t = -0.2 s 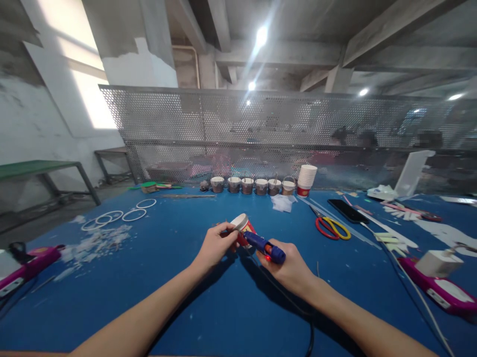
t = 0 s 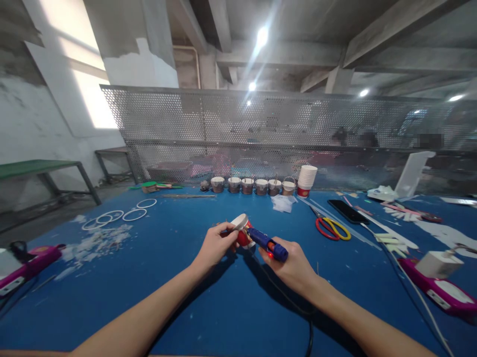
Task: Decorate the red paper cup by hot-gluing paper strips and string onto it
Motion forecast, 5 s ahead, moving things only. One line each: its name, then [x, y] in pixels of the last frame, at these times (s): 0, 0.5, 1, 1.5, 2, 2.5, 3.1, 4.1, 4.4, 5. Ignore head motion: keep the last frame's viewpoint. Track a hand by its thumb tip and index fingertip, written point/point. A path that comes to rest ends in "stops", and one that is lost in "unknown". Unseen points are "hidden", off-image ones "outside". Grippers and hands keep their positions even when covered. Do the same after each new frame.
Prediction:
red paper cup: [243, 231] [243, 233] [244, 235] [243, 236] [242, 236] [240, 232] [240, 230] [233, 227] [228, 225] [233, 225]
blue hot glue gun: [268, 245] [268, 245] [272, 242] [275, 236] [281, 228] [281, 231] stops
gray paper string: [274, 284] [274, 284] [277, 288] [279, 292] [277, 294] [279, 294] [282, 292] [269, 280] [267, 275] hidden
left hand: [240, 235]/[241, 237] [237, 235]/[239, 237] [235, 234]/[236, 236] [232, 235]/[234, 236] [230, 233]/[231, 234] [231, 231]/[232, 232] [231, 234]/[233, 233] [228, 228]/[228, 229] [223, 228]/[224, 229] [228, 230]/[229, 233]
right hand: [262, 250]/[270, 261] [263, 249]/[272, 260] [263, 247]/[273, 256] [265, 242]/[278, 253] [272, 231]/[281, 246] unknown

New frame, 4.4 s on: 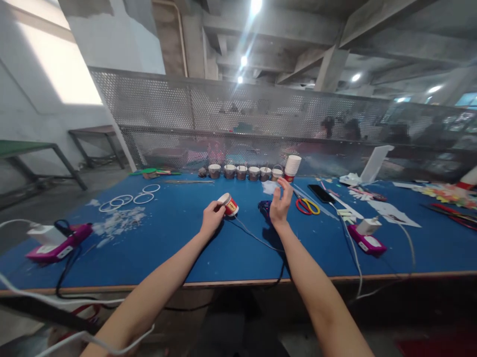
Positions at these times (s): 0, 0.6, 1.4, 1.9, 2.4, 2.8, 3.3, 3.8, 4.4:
red paper cup: [229, 205] [233, 205] [235, 210] [234, 214] [235, 216] [236, 216] [235, 210] [235, 214] [233, 216]
right hand: [277, 189]/[273, 181] [234, 211]/[233, 209] [239, 207]/[238, 212] [239, 207]/[238, 212] [243, 201]/[239, 202] [240, 205]/[237, 208] [233, 210]/[235, 215] [239, 209]/[239, 214] [239, 209]/[238, 214]

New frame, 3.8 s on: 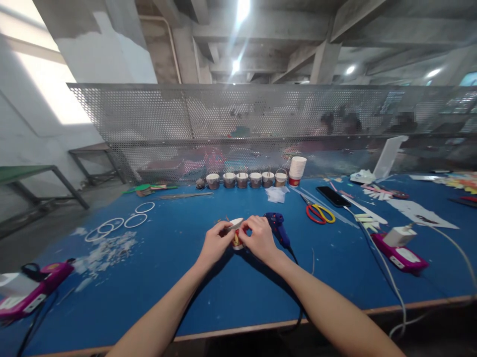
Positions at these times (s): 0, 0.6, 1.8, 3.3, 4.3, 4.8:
blue hot glue gun: [277, 225] [277, 225] [277, 225] hidden [260, 239] [259, 241]
right hand: [242, 227]/[242, 234] [242, 228]/[242, 234] [243, 221]/[238, 225] unknown

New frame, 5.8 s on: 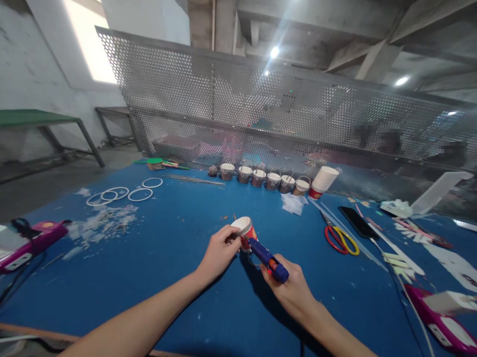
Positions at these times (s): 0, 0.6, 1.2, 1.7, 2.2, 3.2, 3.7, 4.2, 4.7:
blue hot glue gun: [269, 260] [272, 260] [276, 256] [274, 258] [276, 257] [279, 254] [278, 253] [287, 237] [286, 239]
gray paper string: hidden hidden [262, 274] [260, 274] [261, 275] [275, 286] [276, 287] [278, 294] [280, 302]
right hand: [264, 265]/[269, 277] [267, 264]/[274, 277] [268, 260]/[278, 274] [267, 263]/[277, 278] [267, 261]/[277, 276] [270, 258]/[280, 274] [269, 258]/[279, 273] [278, 239]/[279, 256] [290, 233]/[289, 229]

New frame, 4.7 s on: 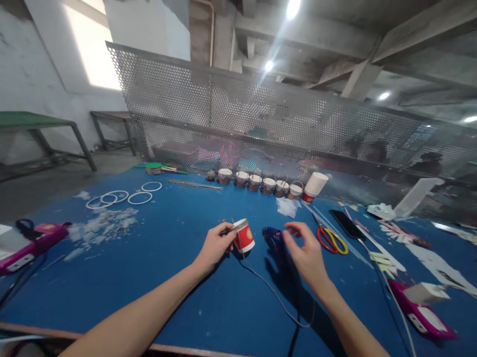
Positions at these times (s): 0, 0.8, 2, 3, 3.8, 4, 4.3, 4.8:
red paper cup: [243, 236] [245, 246] [248, 246] [247, 238] [247, 235] [241, 229] stops
blue hot glue gun: [276, 241] [276, 241] [276, 241] [276, 241] [276, 241] [276, 241] [278, 240] [266, 240]
gray paper string: [276, 296] hidden [284, 301] hidden hidden [274, 285] [274, 283] [269, 282]
left hand: [238, 233]/[239, 235] [242, 241]/[245, 243] [239, 244]/[242, 244] [245, 241]/[245, 246] [245, 238]/[244, 240] [238, 228]/[235, 231] [237, 227]/[234, 228] [239, 232]/[238, 232]
right hand: [284, 232]/[283, 228] [253, 240]/[252, 248] [256, 239]/[256, 242] [252, 241]/[249, 239] [259, 239]/[255, 241] [302, 223]/[298, 224] [277, 249]/[281, 248] [260, 244]/[259, 250]

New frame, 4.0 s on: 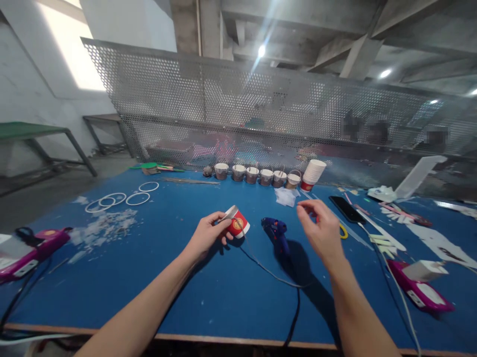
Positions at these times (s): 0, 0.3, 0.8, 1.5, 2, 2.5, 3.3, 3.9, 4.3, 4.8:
blue hot glue gun: [277, 231] [276, 230] [263, 231] [261, 234] [263, 234] [262, 236] [270, 232] [275, 228] [281, 220] [277, 225]
gray paper string: [272, 274] [272, 271] [268, 271] [264, 267] [267, 269] [266, 269] [273, 276] [276, 279] stops
right hand: [297, 212]/[294, 213] [275, 239]/[279, 238] [256, 236]/[257, 241] [253, 240]/[260, 251] [256, 237]/[263, 249] [254, 240]/[264, 252] [259, 237]/[265, 248] [261, 234]/[259, 243] [268, 221]/[273, 239] [281, 213]/[282, 210]

